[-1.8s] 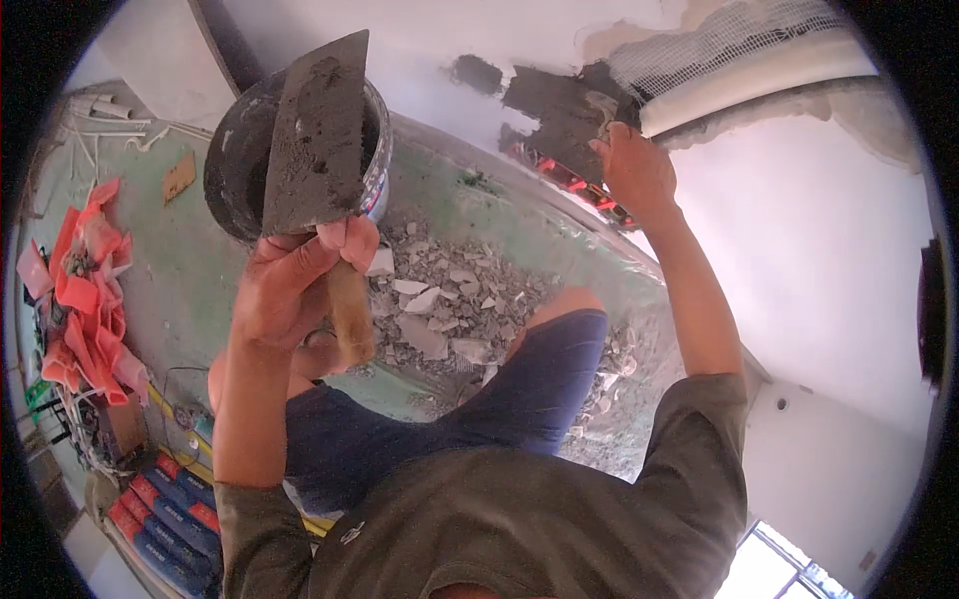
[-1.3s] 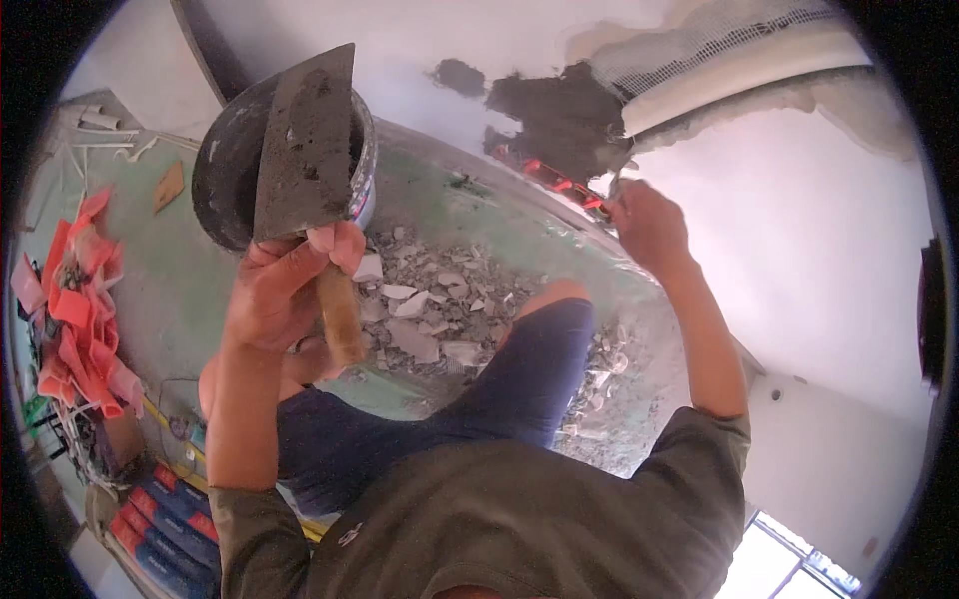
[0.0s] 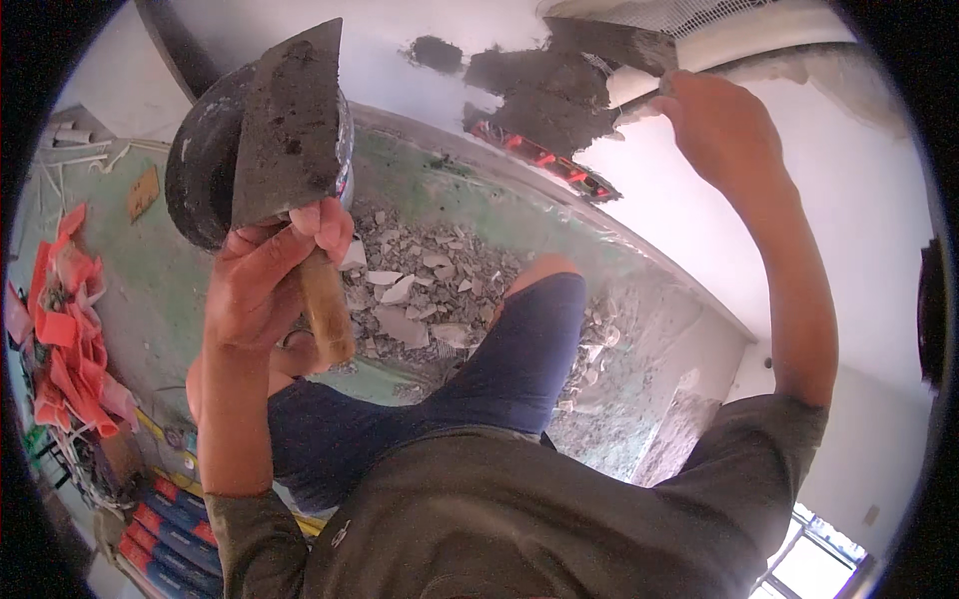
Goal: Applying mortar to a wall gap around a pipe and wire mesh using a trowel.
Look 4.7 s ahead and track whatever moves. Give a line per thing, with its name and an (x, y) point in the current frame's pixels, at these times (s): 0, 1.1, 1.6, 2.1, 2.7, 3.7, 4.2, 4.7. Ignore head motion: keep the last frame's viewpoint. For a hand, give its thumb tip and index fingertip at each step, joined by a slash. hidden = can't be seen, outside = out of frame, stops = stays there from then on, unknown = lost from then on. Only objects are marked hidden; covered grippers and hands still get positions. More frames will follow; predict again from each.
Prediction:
wide trowel with wooden handle: (289, 150) (318, 147) (329, 148) (348, 152) (302, 156) (261, 162) (281, 150) (257, 156)
long narrow plastering trowel: (626, 48) (634, 51) (644, 58) (659, 92) (425, 198) (434, 179) (466, 178) (431, 172)
left hand: (307, 228)/(310, 223) (333, 227)/(332, 222) (343, 226)/(343, 222) (362, 218)/(371, 209) (334, 238)/(335, 229) (286, 255)/(294, 267) (297, 247)/(306, 263) (266, 219)/(279, 211)
right hand: (669, 103)/(685, 102) (682, 100)/(695, 99) (688, 105)/(702, 110) (682, 180)/(686, 161) (431, 215)/(423, 223) (419, 196)/(416, 202) (452, 206)/(448, 207) (436, 234)/(438, 234)

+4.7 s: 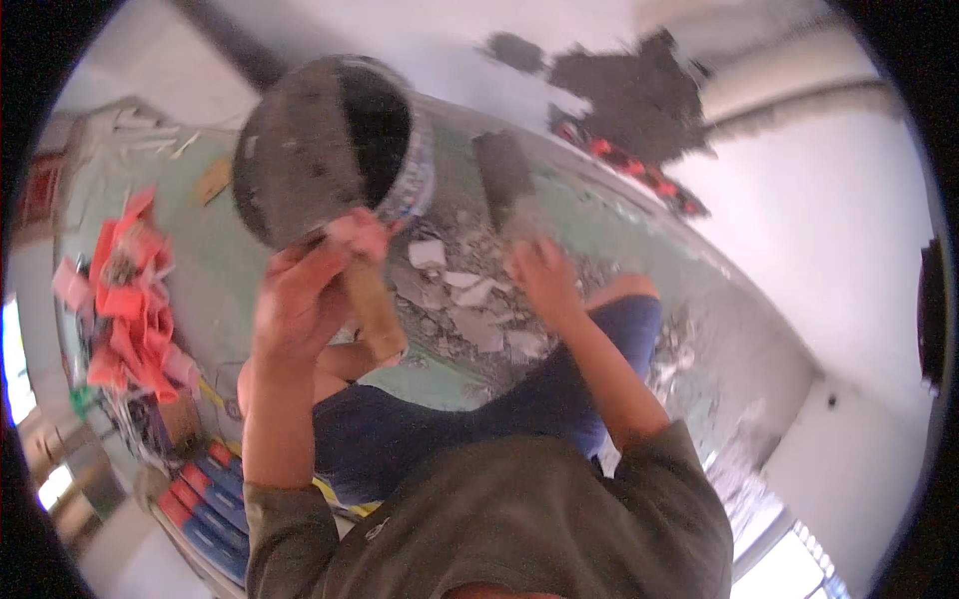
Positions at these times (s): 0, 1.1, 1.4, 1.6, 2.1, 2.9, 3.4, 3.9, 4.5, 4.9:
wide trowel with wooden handle: (310, 177) (228, 160) (236, 149) (261, 144) (279, 142) (285, 153) (219, 152) (207, 146) (246, 125) (260, 125)
long narrow plastering trowel: (506, 180) (373, 128) (363, 123) (359, 109) (337, 66) (345, 39) (366, 76) (625, 164) (687, 187) (716, 175)
left hand: (323, 242)/(337, 233) (286, 174)/(290, 160) (298, 171)/(305, 158) (289, 179)/(294, 159) (273, 200)/(279, 173) (274, 206)/(281, 178) (253, 204)/(244, 188) (250, 186)/(263, 175) (281, 178)/(290, 168) (292, 179)/(297, 163)
right hand: (511, 246)/(513, 245) (481, 190)/(457, 154) (483, 172)/(453, 143) (483, 140)/(446, 103) (480, 59)/(428, 32) (516, 46)/outside (507, 118)/(488, 87) (680, 232)/(677, 203) (715, 250)/(721, 230) (716, 238)/(724, 216)

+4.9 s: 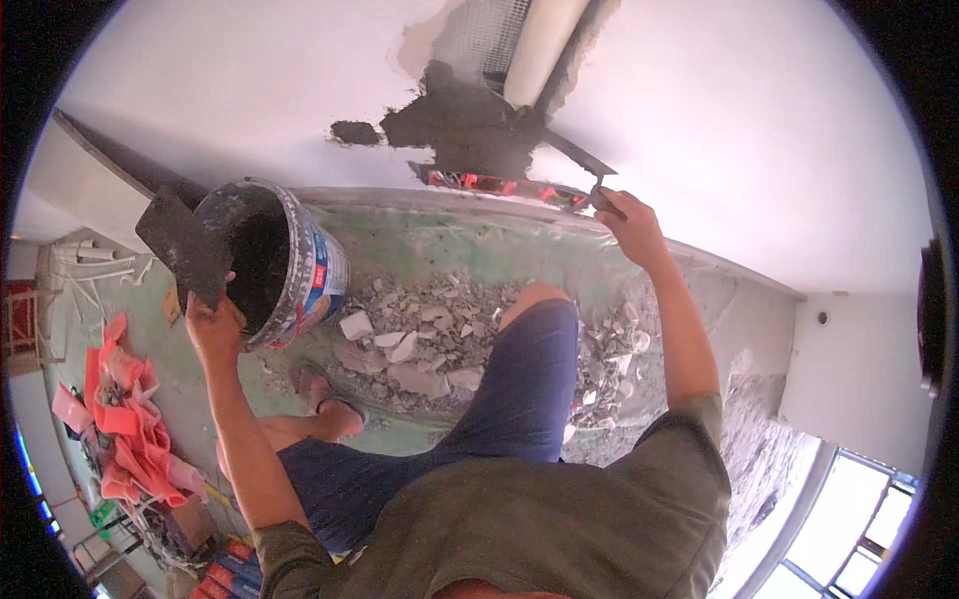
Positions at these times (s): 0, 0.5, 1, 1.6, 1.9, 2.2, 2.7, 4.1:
wide trowel with wooden handle: (186, 250) (199, 242) (207, 239) (212, 243) (219, 239) (222, 240) (171, 251) (113, 360)
long narrow plastering trowel: (578, 156) (584, 157) (582, 152) (581, 173) (569, 184) (585, 149) (580, 158) hidden
left hand: (219, 286)/(220, 273) (227, 288)/(233, 273) (235, 284)/(237, 270) (245, 296)/(250, 279) (250, 289)/(254, 276) (252, 293)/(258, 278) (206, 282)/(211, 267) (127, 363)/(132, 360)
right hand: (601, 215)/(602, 190) (605, 224)/(609, 208) (605, 216)/(611, 199) (606, 242)/(615, 219) (596, 235)/(601, 215) (617, 204)/(623, 183) (619, 220)/(623, 203) (286, 270)/(295, 263)

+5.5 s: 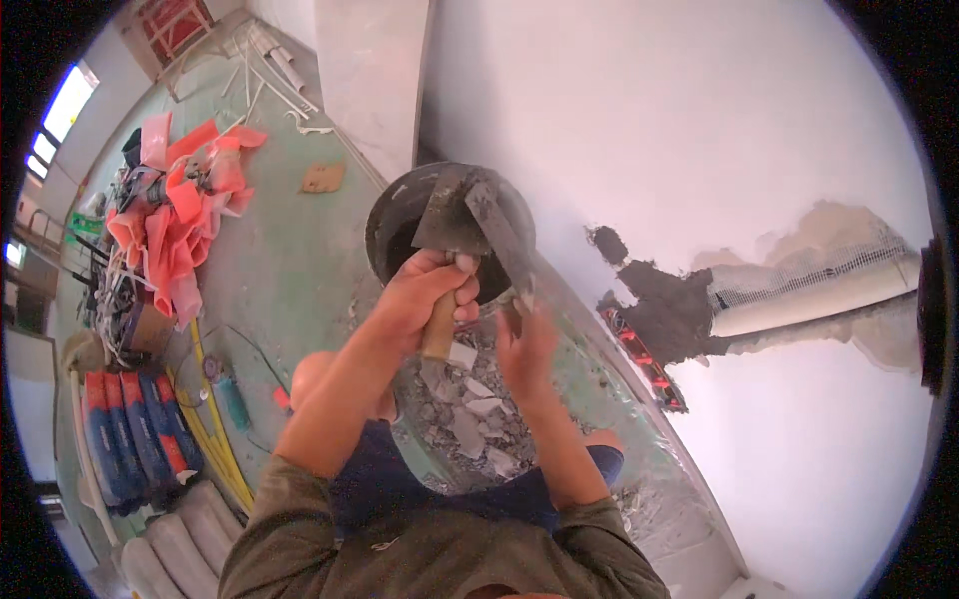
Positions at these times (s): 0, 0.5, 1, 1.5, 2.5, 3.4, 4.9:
wide trowel with wooden handle: (453, 222) (469, 216) (524, 252) (601, 334) (608, 369) (520, 350) (541, 361)
long narrow plastering trowel: (502, 240) (590, 273) (619, 311) (653, 402) (677, 405) (710, 391) (722, 387)
left hand: (466, 264)/(467, 263) (485, 271)/(490, 276) (553, 308)/(553, 309) (600, 378)/(597, 379) (601, 409)/(602, 410) (506, 408)/(508, 404) (532, 411)/(531, 407)
right hand: (505, 316)/(522, 299) (584, 362)/(604, 339) (645, 408)/(661, 375) (650, 467)/(665, 446) (661, 445)/(673, 436) (700, 435)/(705, 431) (715, 431)/(725, 428)

